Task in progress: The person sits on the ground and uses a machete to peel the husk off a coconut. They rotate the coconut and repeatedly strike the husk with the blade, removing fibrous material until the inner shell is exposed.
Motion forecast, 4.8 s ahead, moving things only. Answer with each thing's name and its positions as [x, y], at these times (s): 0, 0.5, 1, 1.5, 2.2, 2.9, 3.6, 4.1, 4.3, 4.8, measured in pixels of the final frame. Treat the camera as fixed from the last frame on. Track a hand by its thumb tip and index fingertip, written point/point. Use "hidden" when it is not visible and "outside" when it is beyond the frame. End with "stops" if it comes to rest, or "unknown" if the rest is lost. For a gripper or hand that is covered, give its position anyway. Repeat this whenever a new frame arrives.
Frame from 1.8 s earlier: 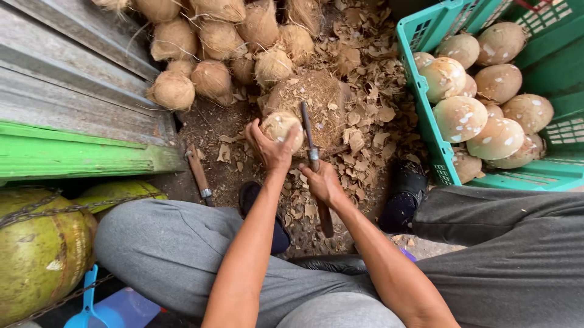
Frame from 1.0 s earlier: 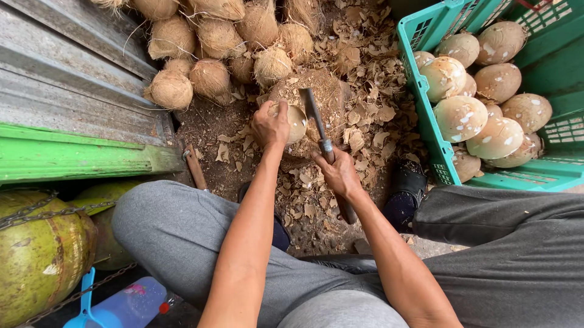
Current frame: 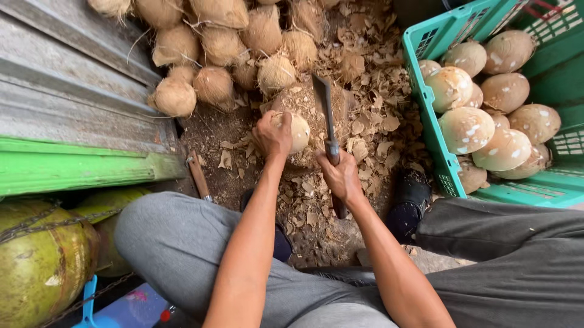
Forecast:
machete with wooden handle: [332, 149] [325, 160] [329, 157] [333, 146] [327, 168] [324, 157] [321, 159] [337, 141] [324, 159] [335, 141]
left hand: [287, 108]/[276, 112] [272, 104]/[273, 113] [277, 107]/[274, 111] [281, 110]/[278, 115] [281, 109]/[277, 111] [280, 113]/[276, 114] [283, 116]/[275, 112] [281, 116]/[277, 119] [287, 111]/[273, 110] [281, 117]/[280, 120]
right hand: [318, 150]/[328, 166] [313, 161]/[319, 175] [315, 157]/[320, 170] [321, 151]/[331, 169] [312, 163]/[317, 173] [315, 154]/[320, 167] [312, 164]/[313, 174] [320, 150]/[329, 168] [311, 164]/[316, 173] [317, 151]/[332, 167]

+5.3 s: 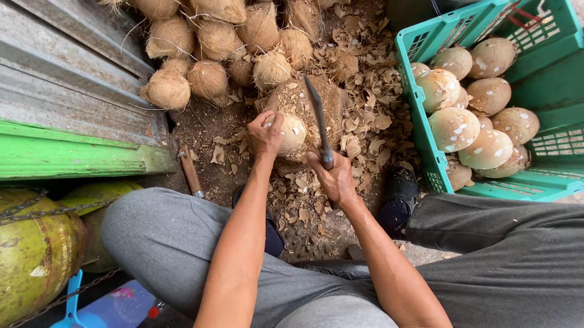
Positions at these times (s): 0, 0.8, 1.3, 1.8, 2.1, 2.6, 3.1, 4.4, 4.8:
machete with wooden handle: [326, 151] [325, 163] [325, 154] [316, 160] [326, 169] [321, 164] [315, 161] [323, 160] [322, 154]
right hand: [313, 156]/[324, 172] [311, 163]/[320, 178] [313, 157]/[320, 166] [312, 164]/[316, 176] [312, 165]/[315, 171] [306, 167]/[315, 178] [306, 164]/[312, 180] [308, 160]/[316, 171] [310, 162]/[313, 173]

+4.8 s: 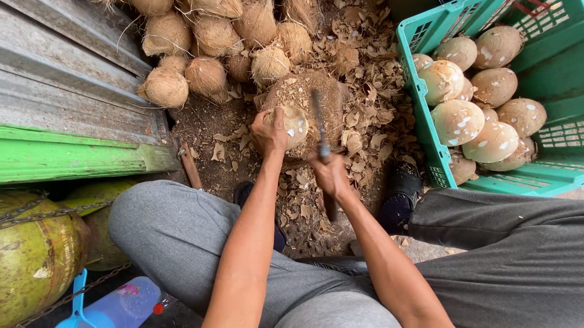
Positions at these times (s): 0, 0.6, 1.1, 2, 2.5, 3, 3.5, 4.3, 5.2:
left hand: [278, 111]/[270, 116] [273, 106]/[273, 118] [276, 106]/[273, 117] [301, 119]/[260, 109] [262, 112]/[265, 119] [265, 106]/[269, 114] [284, 112]/[261, 118] [261, 105]/[268, 112] [277, 102]/[279, 112]
right hand: [312, 160]/[315, 171] [314, 156]/[321, 171] [313, 155]/[321, 171] [311, 162]/[320, 172] [316, 154]/[326, 161] [323, 152]/[329, 163] [321, 154]/[330, 167] [321, 155]/[327, 157] [319, 150]/[321, 163]

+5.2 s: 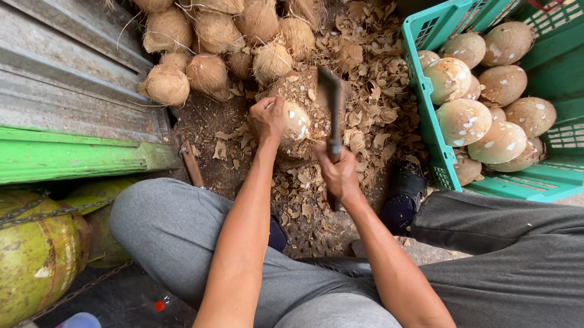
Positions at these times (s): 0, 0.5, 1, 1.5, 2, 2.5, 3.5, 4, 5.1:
pale coconut with white patches: [287, 123] [290, 126] [286, 125] [289, 128] [288, 127] [289, 127] [289, 125] [275, 129] [286, 131]
machete with wooden handle: [334, 143] [326, 150] [325, 156] [330, 155] [326, 143] [336, 148] [325, 150] [317, 163] [324, 155]
left hand: [279, 100]/[281, 109] [281, 95]/[281, 108] [279, 102]/[278, 109] [281, 103]/[281, 111] [282, 102]/[281, 113] [281, 103]/[279, 112] [280, 102]/[278, 111] [261, 109]/[249, 112] [274, 104]/[276, 116]
right hand: [321, 149]/[323, 161] [311, 150]/[325, 167] [315, 160]/[317, 165] [314, 158]/[325, 172] [315, 150]/[324, 164] [321, 155]/[329, 164] [315, 153]/[315, 164] [309, 167]/[316, 176] [312, 154]/[317, 169]

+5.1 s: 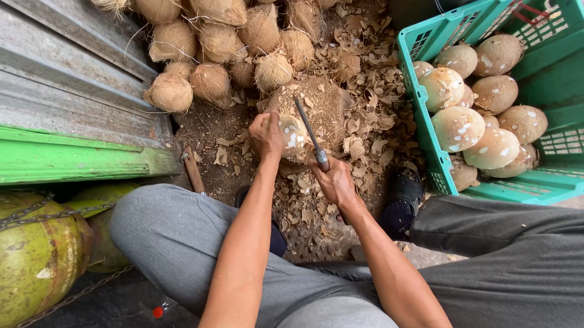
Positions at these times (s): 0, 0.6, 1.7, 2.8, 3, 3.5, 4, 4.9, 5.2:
left hand: [273, 108]/[274, 120] [276, 110]/[275, 121] [278, 114]/[276, 121] [294, 122]/[281, 118] [282, 113]/[272, 123] stops

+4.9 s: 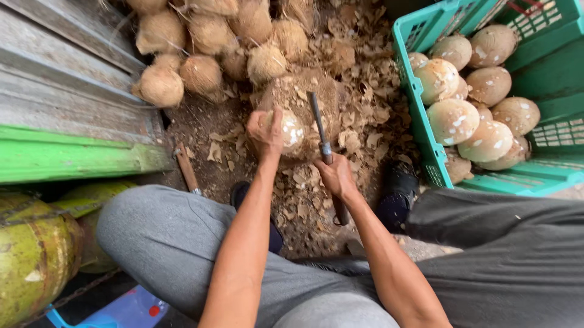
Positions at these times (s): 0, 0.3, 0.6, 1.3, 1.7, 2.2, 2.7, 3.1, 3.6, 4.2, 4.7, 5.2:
machete with wooden handle: [327, 153] [319, 154] [321, 158] [317, 157] [336, 141] [328, 146] [327, 150] [319, 167] [318, 160] [313, 156] [316, 159] [336, 148]
left hand: [278, 108]/[272, 118] [281, 108]/[271, 120] [281, 116]/[272, 123] [284, 112]/[273, 117] [284, 113]/[277, 118] [280, 111]/[275, 120] [283, 113]/[277, 117] [283, 115]/[276, 117] [279, 116]/[273, 120] [275, 113]/[268, 118] [277, 114]/[271, 117] [298, 128]/[274, 105]
right hand: [316, 157]/[326, 171] [309, 158]/[318, 171] [307, 168]/[318, 180] [304, 164]/[314, 177] [319, 150]/[326, 165] [316, 154]/[325, 167] [314, 160]/[320, 169] [307, 172]/[317, 180] [304, 166]/[312, 180] [303, 167]/[313, 175] [304, 170]/[305, 178] [320, 153]/[330, 162]

